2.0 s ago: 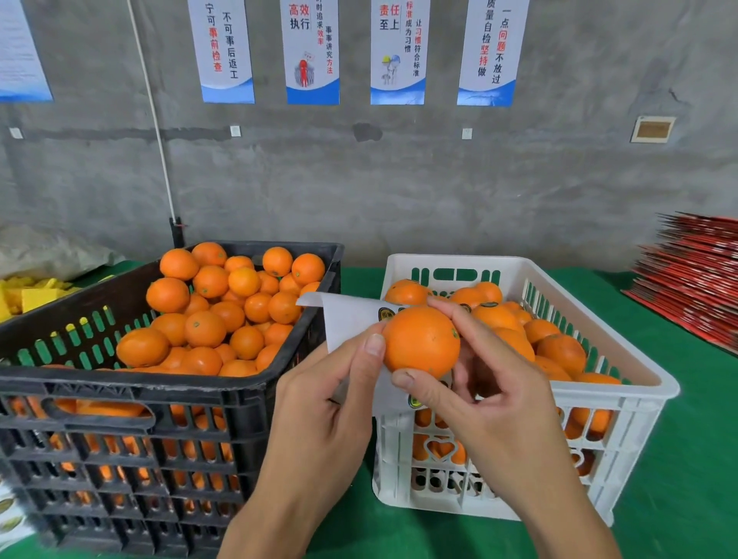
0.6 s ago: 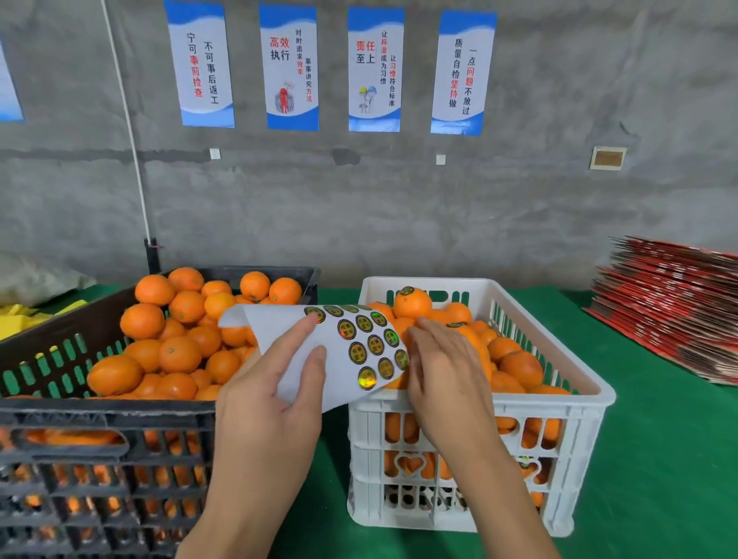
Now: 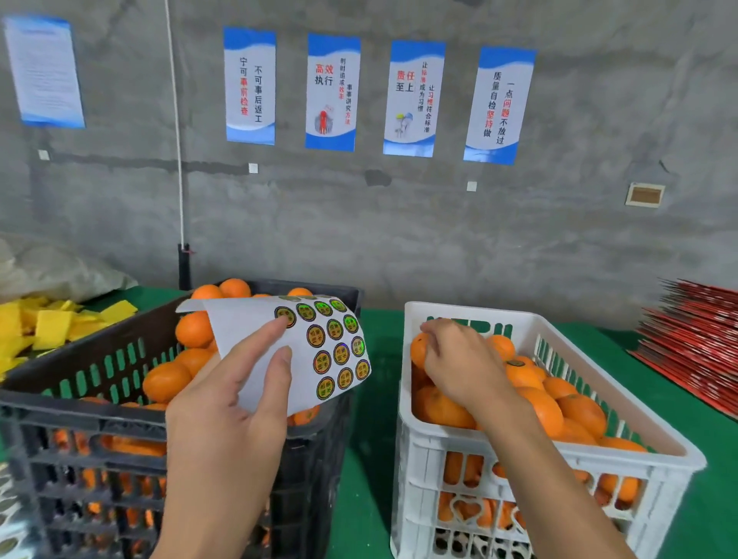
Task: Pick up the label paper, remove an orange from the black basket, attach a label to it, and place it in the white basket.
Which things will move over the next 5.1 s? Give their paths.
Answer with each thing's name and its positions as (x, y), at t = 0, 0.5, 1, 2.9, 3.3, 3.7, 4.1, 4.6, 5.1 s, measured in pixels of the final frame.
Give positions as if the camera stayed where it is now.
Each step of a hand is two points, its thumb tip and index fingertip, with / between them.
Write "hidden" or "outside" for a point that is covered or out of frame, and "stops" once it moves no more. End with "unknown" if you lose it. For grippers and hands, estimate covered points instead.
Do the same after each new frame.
white sheet of round labels: (294, 346) (152, 338) (164, 340) (388, 439) (389, 444) (402, 381) (430, 401) (438, 407) (381, 396)
orange: hidden hidden (299, 348) (466, 412) (440, 411) (455, 394) (522, 373) (594, 365) hidden
left hand: (287, 358)/(287, 324) (139, 358)/(120, 311) (164, 359)/(137, 298) (374, 390)/(375, 379) (395, 394)/(398, 380) (448, 418)/(437, 356) (424, 423)/(404, 357) (428, 422)/(411, 360) (384, 416)/(378, 351)
right hand: (431, 337)/(421, 323) (299, 366)/(296, 365) (303, 363)/(289, 335) (436, 473)/(444, 399) (404, 508)/(392, 468) (424, 445)/(451, 351) (497, 400)/(544, 342) (507, 386)/(520, 347) (421, 409)/(432, 353)

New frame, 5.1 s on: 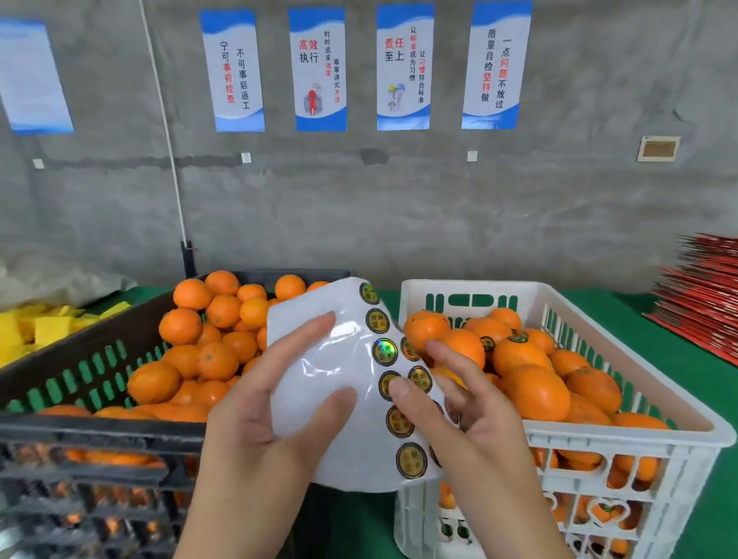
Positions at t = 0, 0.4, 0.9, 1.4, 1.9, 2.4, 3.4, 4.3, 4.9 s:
white sheet of round labels: (352, 386) (360, 391) (399, 421) (401, 455) (357, 463) (124, 351) (100, 347) (253, 311) (315, 288)
left hand: (355, 409)/(342, 336) (386, 409)/(350, 307) (398, 406)/(390, 358) (385, 404)/(374, 395) (330, 425)/(335, 420) (69, 329)/(80, 333) (49, 335)/(72, 333) (254, 341)/(253, 335) (304, 358)/(326, 320)
right hand: (395, 399)/(415, 333) (396, 418)/(409, 340) (425, 402)/(420, 330) (403, 418)/(435, 328) (407, 427)/(415, 354) (269, 358)/(257, 341) (223, 382)/(219, 386) (344, 388)/(394, 330) (358, 392)/(379, 318)

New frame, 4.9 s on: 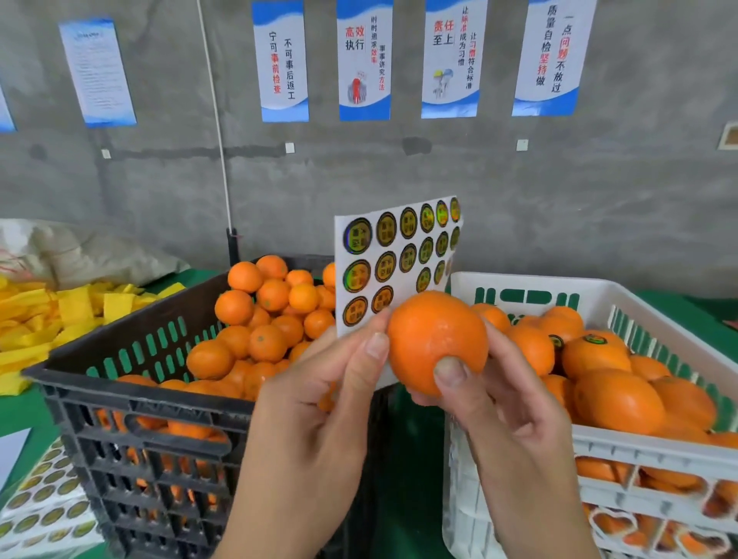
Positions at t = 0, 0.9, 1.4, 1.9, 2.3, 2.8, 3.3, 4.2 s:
white sheet of round labels: (392, 271) (378, 312) (207, 284) (169, 291) (134, 295) (166, 304) (365, 372) (428, 410)
orange: (437, 341) (485, 322) hidden hidden hidden hidden hidden hidden
orange: hidden hidden hidden hidden hidden (262, 291) (446, 281) (511, 358)
left hand: (379, 345)/(401, 306) (385, 358)/(395, 298) (207, 338)/(201, 280) (190, 347)/(184, 282) (146, 341)/(151, 284) (204, 322)/(172, 281) (410, 399)/(363, 296) (424, 364)/(425, 340)
right hand: (445, 386)/(461, 307) (489, 317)/(483, 290) (328, 337)/(329, 340) (314, 389)/(311, 357) unknown

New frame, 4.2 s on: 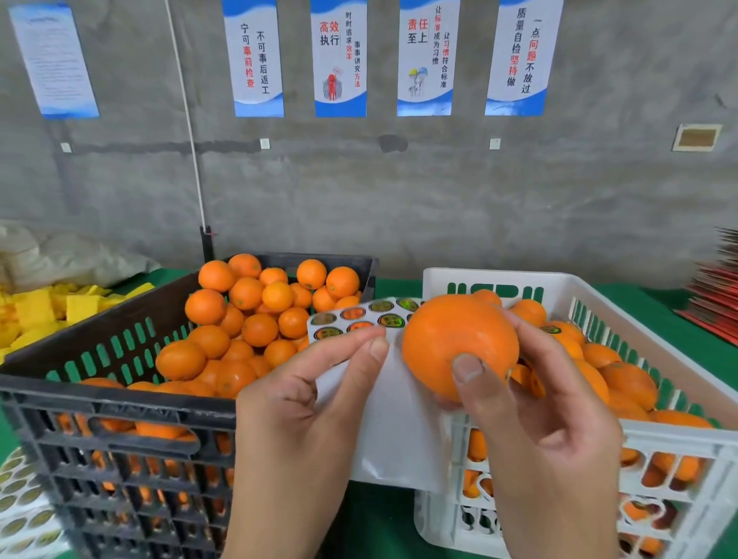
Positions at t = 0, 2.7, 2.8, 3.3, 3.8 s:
white sheet of round labels: (386, 398) (341, 316) (345, 316) (351, 321) (390, 310)
orange: (459, 346) (401, 383) (402, 376) (421, 359) (443, 354)
left hand: (382, 355)/(385, 333) (331, 326)/(328, 322) (352, 334)/(343, 326) (385, 390)/(380, 356) (447, 426)/(403, 305)
right hand: (464, 380)/(488, 311) (400, 405)/(400, 363) (382, 386)/(407, 347) (473, 406)/(429, 325) (425, 371)/(469, 329)

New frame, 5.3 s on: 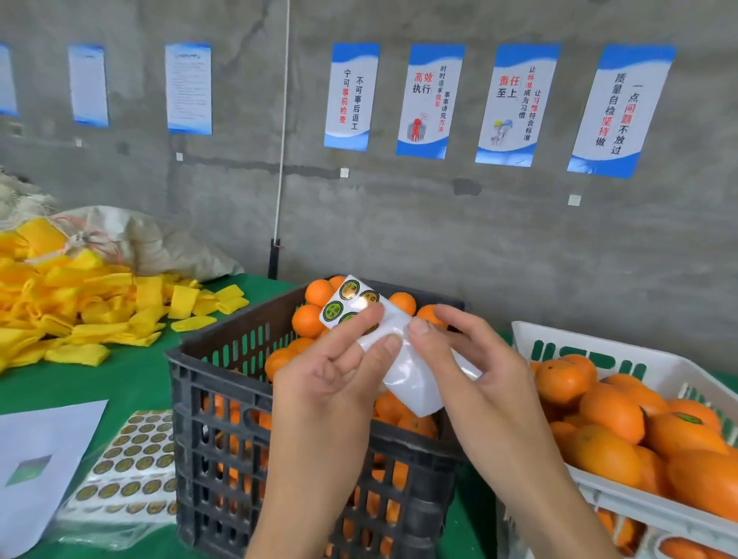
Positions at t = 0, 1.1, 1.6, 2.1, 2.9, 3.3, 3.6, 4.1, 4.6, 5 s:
white sheet of round labels: (392, 343) (361, 347) (239, 326) (257, 310) (471, 392) (561, 405) (570, 405) (557, 466) (579, 413) (571, 416)
orange: hidden hidden hidden hidden (631, 437) (646, 442) (659, 442) (653, 449) (661, 447) (635, 431)
left hand: (394, 348)/(383, 305) (332, 320)/(344, 301) (223, 307)/(217, 289) (239, 312)/(232, 298) (450, 354)/(441, 359) (572, 426)/(556, 411) (606, 460)/(589, 428) (577, 425)/(554, 397) (611, 476)/(606, 437) (618, 493)/(587, 400)
right hand: (424, 331)/(428, 298) (403, 355)/(391, 338) (292, 383)/(282, 386) (299, 371)/(297, 351) (592, 480)/(640, 386) (659, 524)/(634, 385) (685, 524)/(637, 385) (721, 519)/(630, 395) (723, 488)/(638, 385) (647, 450)/(622, 391)

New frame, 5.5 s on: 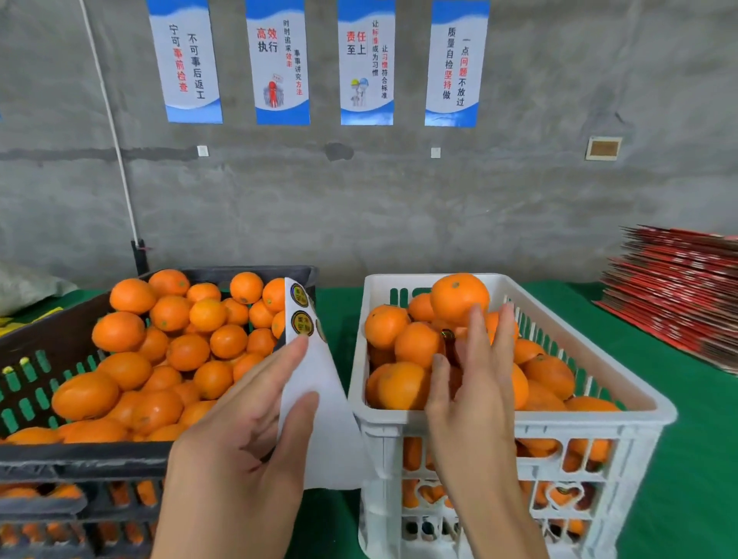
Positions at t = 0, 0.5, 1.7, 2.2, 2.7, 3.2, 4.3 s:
white sheet of round labels: (321, 398) (279, 368) (315, 416) (240, 443) (25, 363) outside (17, 358)
orange: hidden hidden hidden hidden hidden (190, 314) (169, 278)
left hand: (314, 410)/(298, 332) (286, 393)/(242, 314) (313, 406)/(299, 375) (197, 378)/(205, 390) outside/(2, 342) outside outside/(31, 351)
right hand: (439, 351)/(475, 293) (336, 345)/(339, 322) (316, 389)/(297, 366) (273, 423)/(300, 375) (220, 333)/(196, 312) (219, 362)/(204, 324) (151, 301)/(169, 248)

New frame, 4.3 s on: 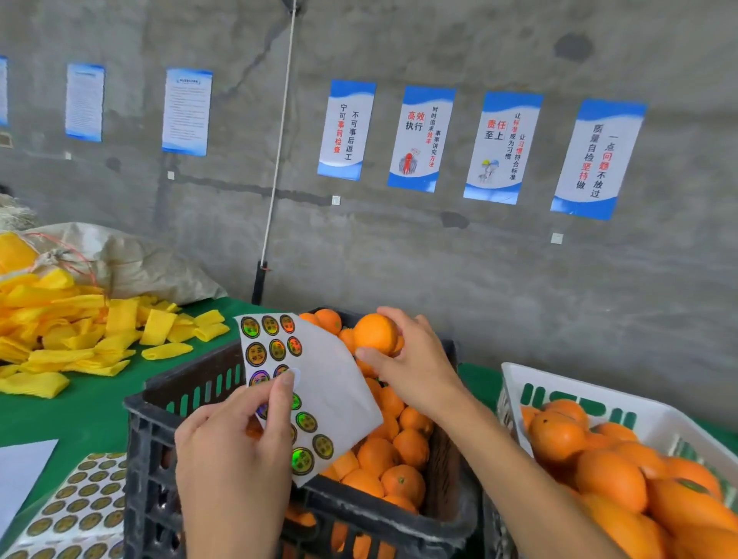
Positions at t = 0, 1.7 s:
white sheet of round labels: (309, 390) (369, 381)
left hand: (295, 374)/(306, 382) (389, 425)/(379, 367)
right hand: (357, 351)/(375, 306) (424, 366)/(422, 351)

